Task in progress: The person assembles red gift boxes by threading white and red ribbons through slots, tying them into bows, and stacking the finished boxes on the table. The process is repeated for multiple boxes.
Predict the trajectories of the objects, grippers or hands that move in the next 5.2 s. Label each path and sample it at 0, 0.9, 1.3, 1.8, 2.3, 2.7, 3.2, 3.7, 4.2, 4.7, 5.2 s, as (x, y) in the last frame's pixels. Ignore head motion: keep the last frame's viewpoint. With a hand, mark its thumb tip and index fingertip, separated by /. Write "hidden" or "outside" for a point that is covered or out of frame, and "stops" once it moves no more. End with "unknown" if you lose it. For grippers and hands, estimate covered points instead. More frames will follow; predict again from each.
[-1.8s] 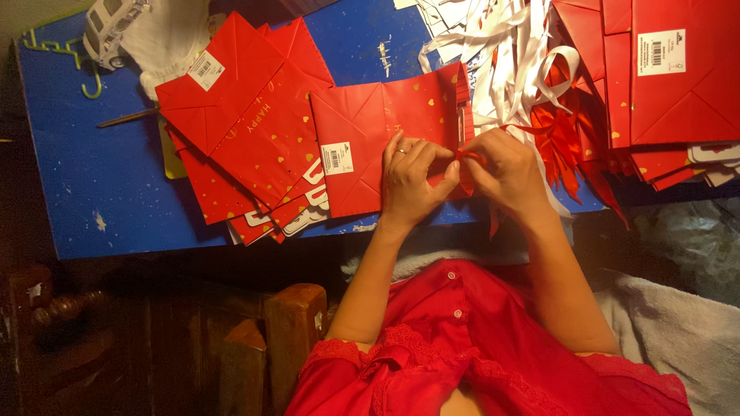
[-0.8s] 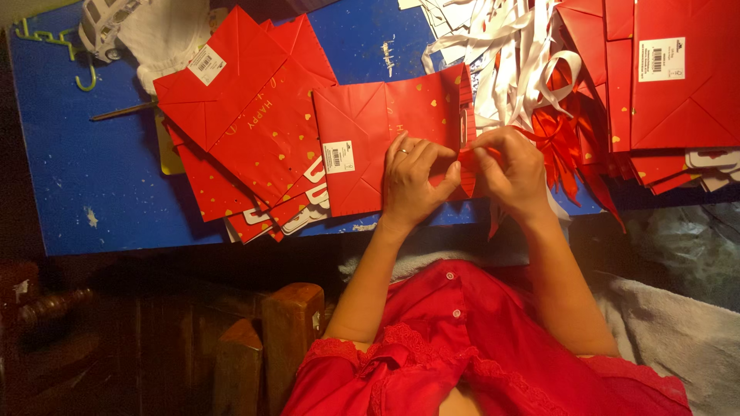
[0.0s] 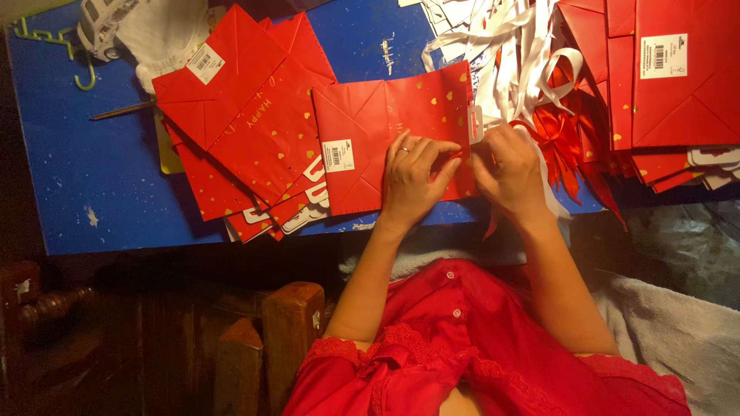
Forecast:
red Valentine's gift bag: (392, 140) (393, 141) (393, 140) (393, 139) (399, 138) (402, 139) (407, 137) (411, 134) (405, 149) (452, 136) (449, 126)
red ribbon: (472, 150) (471, 153) (471, 154) (472, 154) (476, 153) (484, 149) (618, 93) (577, 61) stops
left hand: (457, 160)/(454, 147) (453, 158)/(448, 150) (454, 157)/(452, 151) (455, 156)/(449, 153) (458, 157)/(452, 154) (460, 152)/(452, 143) (461, 145)/(456, 141) (461, 141)/(460, 127) (396, 158)/(389, 107) (361, 120)/(350, 86) (381, 90)/(376, 55)
right hand: (477, 155)/(481, 149) (480, 153)/(481, 150) (482, 157)/(484, 152) (483, 155)/(486, 152) (484, 155)/(485, 148) (507, 145)/(508, 144) (661, 106)/(670, 89) (495, 124)/(510, 101) (484, 147)/(490, 139) (528, 175)/(541, 143) (523, 215)/(508, 192)

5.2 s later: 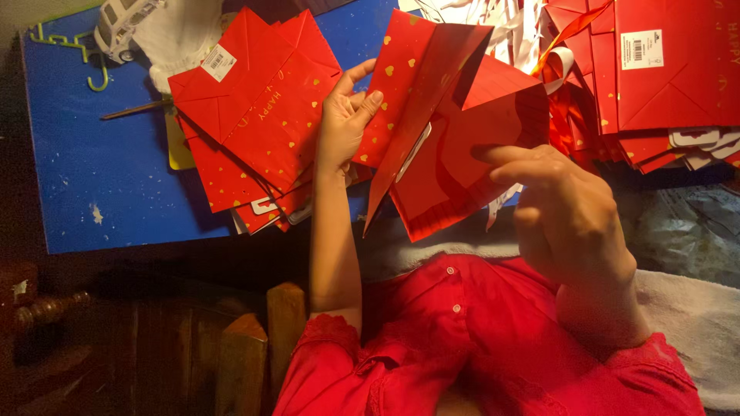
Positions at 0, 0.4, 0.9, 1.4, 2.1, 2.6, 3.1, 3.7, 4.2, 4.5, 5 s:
red Valentine's gift bag: (449, 121) (485, 122) (479, 81) (490, 71) (472, 71) (474, 76) (470, 70) (436, 84) (439, 110) (445, 111) (446, 114)
white cardboard insert: hidden hidden hidden hidden hidden hidden hidden (602, 15) outside outside (452, 6)
left hand: (381, 94)/(377, 62) (411, 94)/(406, 59) (477, 142)/(469, 79) (454, 54)/(459, 49) (372, 13)/outside (380, 90)/(404, 20) (361, 85)/(387, 12) (356, 147)/(378, 116) (439, 158)/(439, 126) (410, 125)/(400, 92) (391, 95)/(338, 51)
right hand: (522, 192)/(507, 170) (536, 169)/(544, 155) (453, 141)/(453, 121) (421, 114)/(403, 105) (402, 61)/(396, 47) (405, 42)/(401, 30) (457, 96)/(452, 86) outside outside unknown

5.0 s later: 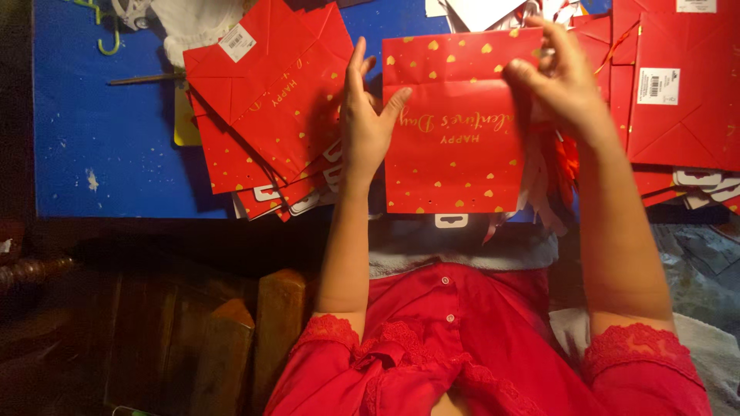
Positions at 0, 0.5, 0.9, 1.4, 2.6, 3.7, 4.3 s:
red Valentine's gift bag: (457, 122) (448, 140) (446, 154) (453, 146) (406, 152) (405, 156) (411, 157)
left hand: (405, 97)/(358, 46) (397, 118)/(376, 68) (394, 117)/(380, 90) (393, 116)/(357, 62) (481, 159)/(465, 148) (459, 163)/(453, 161) (446, 163)/(439, 163)
right hand: (510, 64)/(526, 20) (513, 98)/(527, 62) (528, 114)/(520, 61) (435, 237)/(427, 187) (495, 145)/(489, 125) (466, 160)/(466, 145) (468, 166)/(465, 164)

